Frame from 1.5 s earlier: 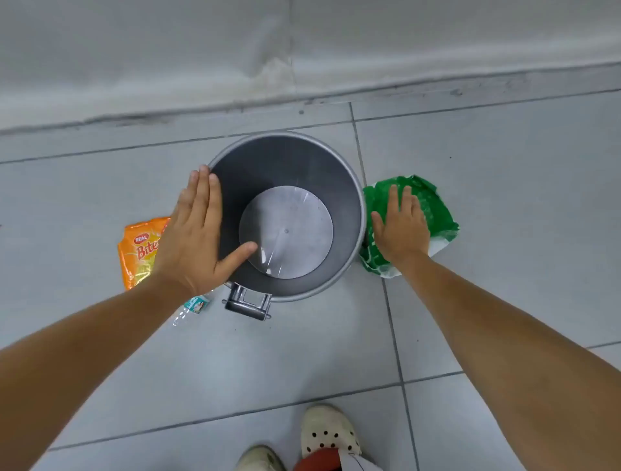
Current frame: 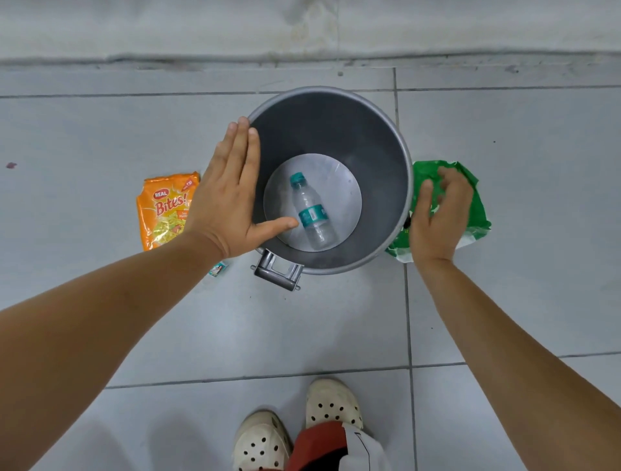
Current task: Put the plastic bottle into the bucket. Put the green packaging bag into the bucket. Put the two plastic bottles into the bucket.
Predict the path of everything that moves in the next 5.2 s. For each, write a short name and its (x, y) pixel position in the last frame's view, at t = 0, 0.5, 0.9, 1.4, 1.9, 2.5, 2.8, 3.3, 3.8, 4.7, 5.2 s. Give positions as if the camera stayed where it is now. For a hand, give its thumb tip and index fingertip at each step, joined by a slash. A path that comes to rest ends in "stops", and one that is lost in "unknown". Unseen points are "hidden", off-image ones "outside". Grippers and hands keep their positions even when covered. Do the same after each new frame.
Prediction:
green Sprite packaging bag: (444, 206) (446, 199) (500, 68) (320, 163) (317, 185) stops
clear plastic bottle with teal label: hidden hidden hidden hidden hidden hidden (213, 226) (201, 213) (299, 177) (286, 189) (286, 189)
clear plastic bottle with teal label: (216, 267) (216, 267) (216, 267) (216, 267) (216, 267) (216, 267) (216, 267) (216, 267) (216, 267) (220, 239) (276, 197)
left hand: (298, 212)/(253, 132) (296, 211)/(256, 130) (296, 213)/(252, 131) (301, 223)/(251, 131) (300, 221)/(250, 131) (212, 165)/(176, 136) (216, 235)/(180, 226) (205, 225)/(183, 226) (263, 194)/(222, 177) (234, 241)/(207, 235) (233, 149)/(237, 151)
right hand: (432, 183)/(442, 174) (398, 232)/(401, 227) (458, 188)/(469, 151) (353, 233)/(347, 223) (351, 188)/(375, 136) (336, 184)/(378, 123) (337, 182)/(374, 122) (339, 180)/(372, 123) (344, 177)/(381, 122) (341, 178)/(378, 122) (340, 179)/(374, 123)

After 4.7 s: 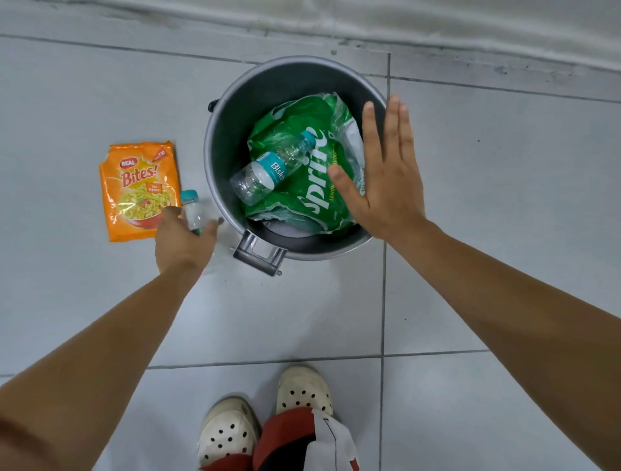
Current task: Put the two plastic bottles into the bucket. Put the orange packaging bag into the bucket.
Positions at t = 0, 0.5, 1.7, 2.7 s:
clear plastic bottle with teal label: (195, 218) (267, 170) (266, 110) (266, 110)
orange Bites snack bag: (141, 191) (141, 191) (160, 189) (298, 147)
left hand: (211, 221)/(181, 212) (219, 110)/(222, 117) (179, 223)/(181, 215) (323, 206)/(325, 200)
right hand: (333, 160)/(375, 104) (332, 160)/(370, 105) (337, 158)/(367, 105) (369, 163)/(380, 107)

